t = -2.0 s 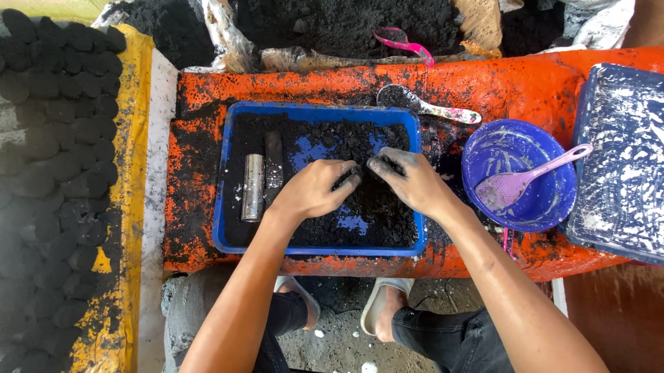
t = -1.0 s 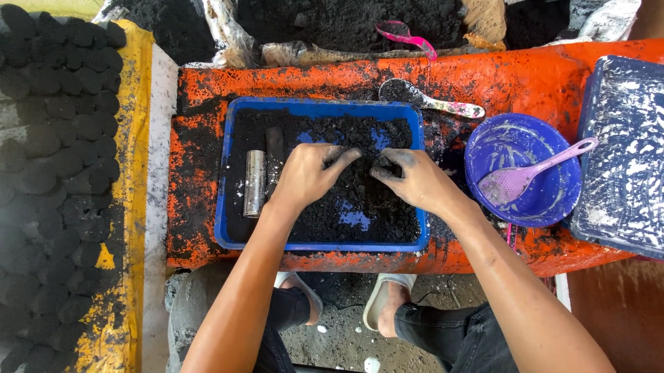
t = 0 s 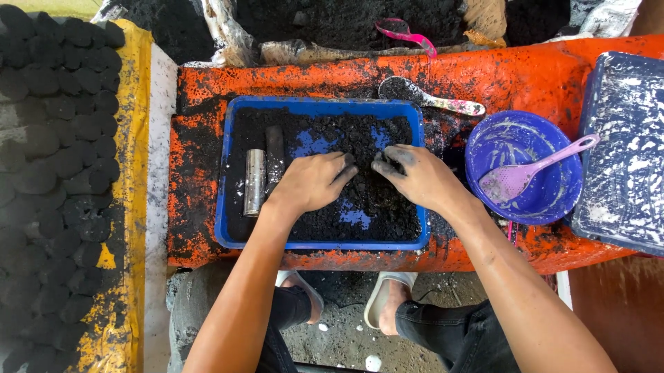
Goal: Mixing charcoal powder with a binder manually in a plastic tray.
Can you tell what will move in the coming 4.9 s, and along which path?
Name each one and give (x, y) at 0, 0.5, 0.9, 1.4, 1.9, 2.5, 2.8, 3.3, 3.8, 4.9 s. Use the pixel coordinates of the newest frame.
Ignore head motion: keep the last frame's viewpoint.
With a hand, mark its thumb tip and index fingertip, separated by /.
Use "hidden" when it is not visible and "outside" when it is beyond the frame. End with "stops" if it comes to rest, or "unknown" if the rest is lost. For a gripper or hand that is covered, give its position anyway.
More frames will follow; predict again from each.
left hand: (353, 170)/(345, 175) (347, 180)/(348, 166) (347, 217)/(353, 147) (343, 205)/(344, 161) (358, 210)/(360, 158) (345, 194)/(339, 172) (341, 192)/(333, 166) (367, 220)/(365, 179) (356, 205)/(354, 177) (358, 197)/(344, 161)
right hand: (379, 168)/(380, 162) (380, 167)/(379, 163) (389, 225)/(376, 163) (384, 199)/(373, 167) (366, 180)/(371, 178) (377, 182)/(383, 168) (387, 185)/(390, 171) (392, 218)/(392, 192) (403, 218)/(400, 188) (401, 195)/(399, 176)

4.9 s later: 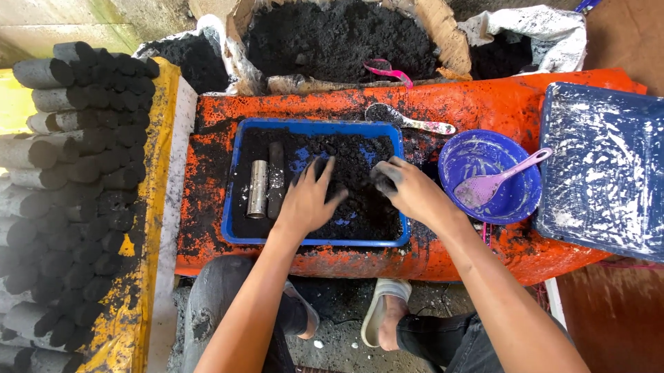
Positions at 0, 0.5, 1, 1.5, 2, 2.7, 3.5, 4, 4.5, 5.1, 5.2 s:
black charcoal mixture: (355, 181) (342, 178) (336, 168) (349, 164) (350, 169) (352, 169) (356, 172) (353, 174) (350, 177) (355, 179) (355, 180)
left hand: (344, 192)/(333, 165) (359, 189)/(329, 151) (332, 153)/(328, 155) (342, 159)/(336, 167) (346, 172)/(340, 187) (353, 180)/(340, 168) (352, 177)/(346, 162) (344, 181)/(338, 162) (357, 220)/(332, 173) (359, 213)/(351, 158) (355, 207)/(353, 161)
right hand: (379, 188)/(378, 175) (347, 211)/(357, 154) (348, 171)/(346, 158) (350, 167)/(363, 157) (357, 177)/(364, 166) (357, 174)/(366, 171) (364, 187)/(363, 166) (363, 182)/(364, 165) (378, 208)/(367, 173) (379, 212)/(366, 176) (384, 212)/(369, 181)

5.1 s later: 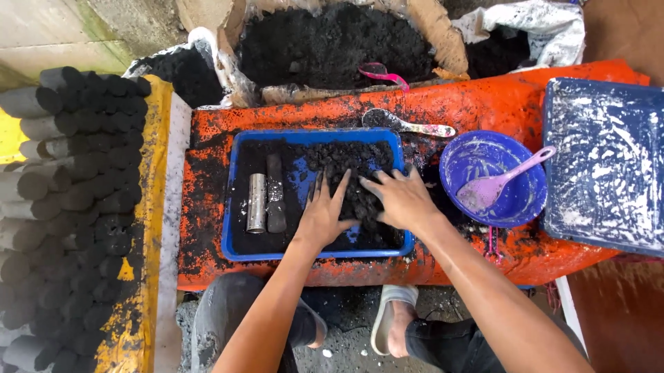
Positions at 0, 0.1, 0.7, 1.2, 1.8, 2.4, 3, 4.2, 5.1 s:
left hand: (360, 223)/(348, 168) (355, 217)/(351, 171) (354, 217)/(352, 174) (350, 218)/(348, 175) (346, 243)/(336, 174) (333, 190)/(331, 170) (344, 206)/(342, 173) (337, 203)/(335, 182) (332, 224)/(327, 212)
right hand: (379, 221)/(365, 185) (385, 221)/(368, 189) (397, 219)/(383, 182) (380, 225)/(376, 180) (368, 239)/(356, 176) (365, 198)/(356, 169) (376, 210)/(360, 177) (373, 202)/(361, 180) (379, 215)/(378, 206)

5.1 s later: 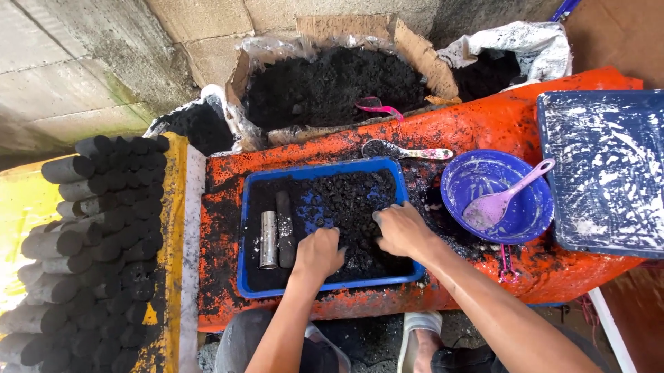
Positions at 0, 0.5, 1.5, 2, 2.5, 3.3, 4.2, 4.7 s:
black charcoal mixture: (352, 218) (352, 219) (340, 221) (346, 220) (350, 221) (349, 225) (337, 227) (347, 227)
left hand: (341, 253)/(334, 241) (347, 233)/(332, 205) (319, 194)/(321, 194) (332, 201)/(334, 206) (338, 208)/(330, 205) (340, 216)/(327, 216) (323, 228)/(322, 209) (359, 285)/(328, 215)
right hand: (385, 240)/(384, 231) (376, 237)/(367, 194) (355, 212)/(353, 198) (355, 206)/(358, 203) (360, 214)/(362, 210) (361, 219)/(361, 209) (339, 246)/(338, 243) (372, 252)/(356, 213)

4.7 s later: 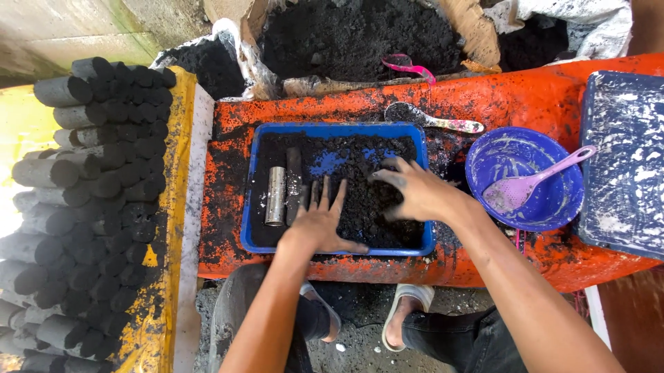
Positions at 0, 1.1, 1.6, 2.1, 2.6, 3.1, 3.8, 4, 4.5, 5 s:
black charcoal mixture: (364, 194) (367, 184) (366, 183) (369, 180) (363, 172) (363, 184) (363, 184) (365, 185) (364, 186) (372, 186)
left hand: (371, 254)/(346, 178) (359, 208)/(359, 168) (356, 204)/(358, 172) (360, 190)/(358, 167) (360, 175)/(357, 158) (363, 183)/(356, 173) (340, 165)/(346, 185) (352, 174)/(356, 186) (357, 187)/(352, 176) (365, 214)/(369, 193)
right hand: (388, 223)/(376, 180) (386, 206)/(377, 171) (381, 205)/(378, 176) (377, 204)/(378, 167) (370, 168)/(365, 159) (365, 176)/(366, 166) (374, 180)/(371, 183) (375, 169)/(379, 183) (370, 188)/(373, 193) (386, 198)/(387, 181)

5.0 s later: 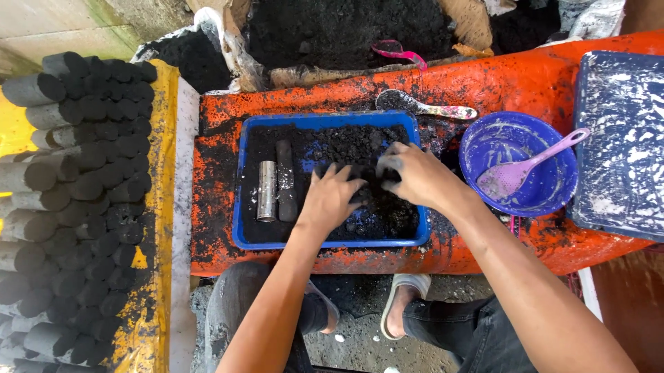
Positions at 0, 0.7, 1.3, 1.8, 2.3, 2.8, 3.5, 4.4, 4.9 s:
left hand: (358, 205)/(360, 184) (346, 197)/(351, 175) (342, 173)/(341, 158) (337, 191)/(339, 168) (352, 195)/(356, 165) (355, 181)/(352, 169) (343, 207)/(341, 167) (328, 181)/(322, 165) (329, 192)/(327, 171)
right hand: (378, 189)/(378, 171) (383, 201)/(374, 193) (419, 217)/(393, 202) (379, 198)/(377, 192) (388, 192)/(389, 183) (400, 191)/(394, 176) (380, 208)/(369, 175) (382, 179)/(385, 167) (397, 190)/(382, 161)

